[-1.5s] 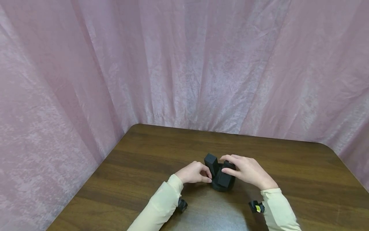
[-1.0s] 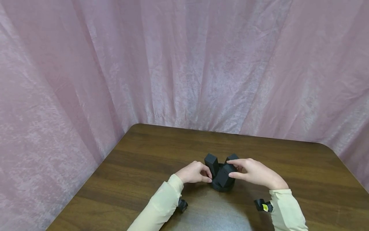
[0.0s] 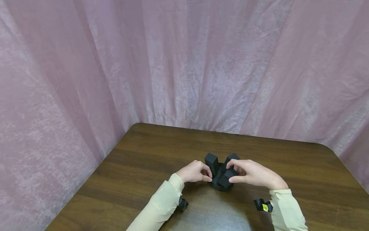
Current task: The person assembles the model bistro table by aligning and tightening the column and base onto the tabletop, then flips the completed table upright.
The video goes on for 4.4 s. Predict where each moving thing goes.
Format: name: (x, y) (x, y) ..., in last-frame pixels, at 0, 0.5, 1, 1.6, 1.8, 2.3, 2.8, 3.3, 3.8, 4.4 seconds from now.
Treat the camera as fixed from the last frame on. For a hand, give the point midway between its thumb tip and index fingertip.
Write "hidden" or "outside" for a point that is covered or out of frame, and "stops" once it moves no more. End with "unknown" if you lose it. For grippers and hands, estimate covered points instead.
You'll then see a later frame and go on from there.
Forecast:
right hand: (226, 174) (223, 177) (222, 172) (212, 171) unknown

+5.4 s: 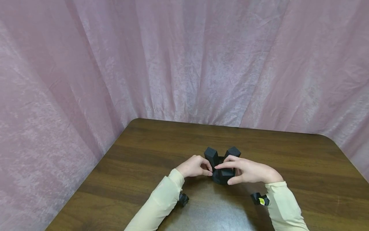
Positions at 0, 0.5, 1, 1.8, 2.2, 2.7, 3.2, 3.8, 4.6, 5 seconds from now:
black round-topped model table: (223, 175) (223, 175) (223, 175) (223, 174) (222, 175) (222, 166) (221, 158) (220, 157) (220, 159) (220, 161)
black square screw-in leg: (226, 175) (225, 174) (224, 174) (225, 173) (224, 174) (222, 152) (220, 140) (219, 136) hidden hidden
left hand: (210, 174) (209, 174) (209, 174) (210, 178) (209, 177) (210, 167) (210, 156) (211, 150) stops
right hand: (220, 174) (221, 175) (232, 172) (232, 178) (232, 179) (230, 168) (228, 159) (227, 150) (226, 149) (224, 152)

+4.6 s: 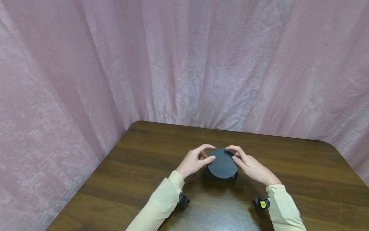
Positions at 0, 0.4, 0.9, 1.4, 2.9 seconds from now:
left hand: (213, 152) (213, 154) (213, 154) (212, 153) (215, 163)
right hand: (228, 153) (226, 155) (226, 157) (228, 158) (226, 163)

